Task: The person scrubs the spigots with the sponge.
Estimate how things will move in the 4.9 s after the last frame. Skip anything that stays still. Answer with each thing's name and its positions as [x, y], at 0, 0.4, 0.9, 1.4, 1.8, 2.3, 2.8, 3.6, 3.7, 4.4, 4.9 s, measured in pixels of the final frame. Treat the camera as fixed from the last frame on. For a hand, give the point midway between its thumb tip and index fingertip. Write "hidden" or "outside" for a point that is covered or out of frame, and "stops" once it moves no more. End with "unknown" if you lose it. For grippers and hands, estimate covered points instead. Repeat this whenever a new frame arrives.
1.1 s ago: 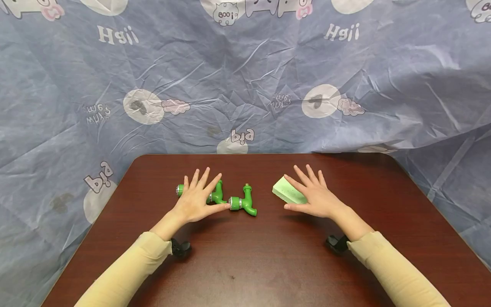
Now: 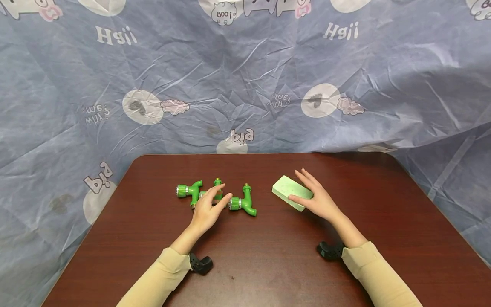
green spigot: [245, 202] [245, 202] [245, 202] [245, 202] [246, 202] [245, 203] [248, 197] [257, 192] [258, 196] [257, 197] [259, 190]
pale green sponge: [292, 193] [292, 193] [292, 193] [291, 192] [291, 191] [290, 190] [286, 186] [278, 181] [275, 183] [274, 185] [283, 177]
left hand: [233, 189] [233, 194] [239, 202] [239, 204] [240, 206] [240, 206] [241, 199] [252, 193] stops
right hand: [298, 185] [302, 188] [300, 195] [300, 195] [300, 195] [300, 195] [297, 190] [290, 188] [287, 191] [285, 193] [294, 184]

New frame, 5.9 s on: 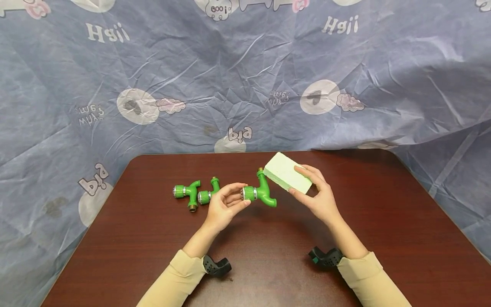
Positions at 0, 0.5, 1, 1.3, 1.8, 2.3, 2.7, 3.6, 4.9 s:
green spigot: [261, 192] [261, 193] [256, 186] [256, 185] [257, 188] [253, 193] [251, 192] [253, 201] [260, 195]
pale green sponge: [288, 174] [283, 180] [292, 176] [287, 182] [287, 181] [282, 184] [281, 185] [274, 187] [284, 175]
left hand: [253, 195] [253, 195] [248, 190] [246, 190] [251, 196] [254, 200] [256, 200] [259, 201] [262, 204]
right hand: [299, 180] [295, 186] [302, 180] [298, 185] [299, 185] [294, 189] [293, 189] [289, 194] [295, 182]

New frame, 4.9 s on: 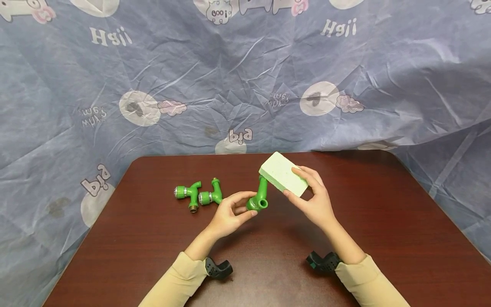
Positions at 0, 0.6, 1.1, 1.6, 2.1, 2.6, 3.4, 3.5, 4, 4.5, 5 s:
green spigot: [260, 195] [253, 196] [253, 189] [256, 190] [255, 190] [252, 192] [245, 188] [244, 186] [242, 186] [242, 186] [245, 188]
pale green sponge: [284, 175] [279, 186] [290, 184] [288, 182] [286, 187] [281, 191] [279, 192] [280, 193] stops
left hand: [262, 204] [257, 198] [257, 198] [259, 200] [259, 197] [257, 196] [250, 188] [247, 187] [243, 185] stops
right hand: [294, 182] [292, 192] [302, 189] [299, 187] [297, 191] [293, 194] [290, 195] [290, 196] stops

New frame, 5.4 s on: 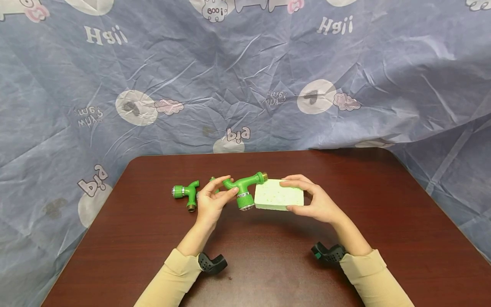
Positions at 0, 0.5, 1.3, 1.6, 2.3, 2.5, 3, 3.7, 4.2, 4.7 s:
green spigot: [243, 187] [244, 189] [254, 201] [254, 199] [263, 214] [264, 215] [251, 194] [246, 188] [244, 186] [243, 185]
pale green sponge: [279, 194] [295, 192] [275, 182] [283, 176] [271, 193] [270, 195] [293, 177] [287, 186] [288, 186] [283, 192]
left hand: [238, 184] [240, 191] [251, 203] [250, 204] [254, 209] [254, 209] [248, 202] [244, 197] [241, 193] [241, 193]
right hand: [290, 197] [306, 193] [288, 188] [295, 182] [283, 199] [282, 199] [303, 183] [298, 189] [299, 188] [293, 194]

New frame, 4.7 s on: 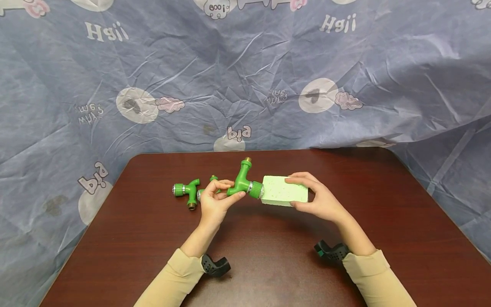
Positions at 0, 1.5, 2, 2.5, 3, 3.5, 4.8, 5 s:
green spigot: [244, 183] [245, 188] [245, 188] [243, 189] [244, 187] [246, 192] [247, 195] [248, 198]
pale green sponge: [285, 191] [280, 180] [289, 173] [272, 182] [290, 171] [283, 179] [283, 179] [276, 184]
right hand: [295, 193] [291, 184] [297, 180] [284, 186] [300, 175] [295, 182] [294, 187] [288, 193]

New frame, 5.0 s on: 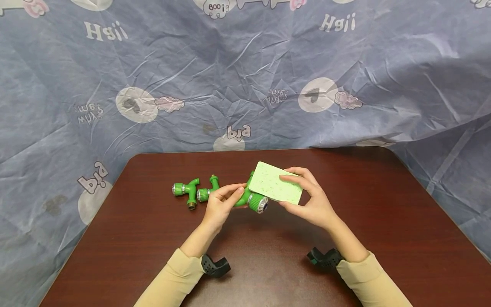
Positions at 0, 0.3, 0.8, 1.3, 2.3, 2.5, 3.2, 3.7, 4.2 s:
green spigot: [248, 197] [250, 197] [246, 185] [242, 183] [246, 193] [243, 200] [251, 192] [250, 190] [246, 188]
pale green sponge: [275, 183] [275, 182] [280, 179] [275, 185] [274, 183] [269, 186] [279, 177] [279, 177] [286, 171]
left hand: [250, 190] [257, 198] [246, 186] [244, 187] [253, 197] [254, 200] [254, 199] [253, 198] [249, 194]
right hand: [287, 192] [287, 191] [289, 187] [286, 191] [287, 188] [283, 191] [290, 186] [291, 184] [300, 177]

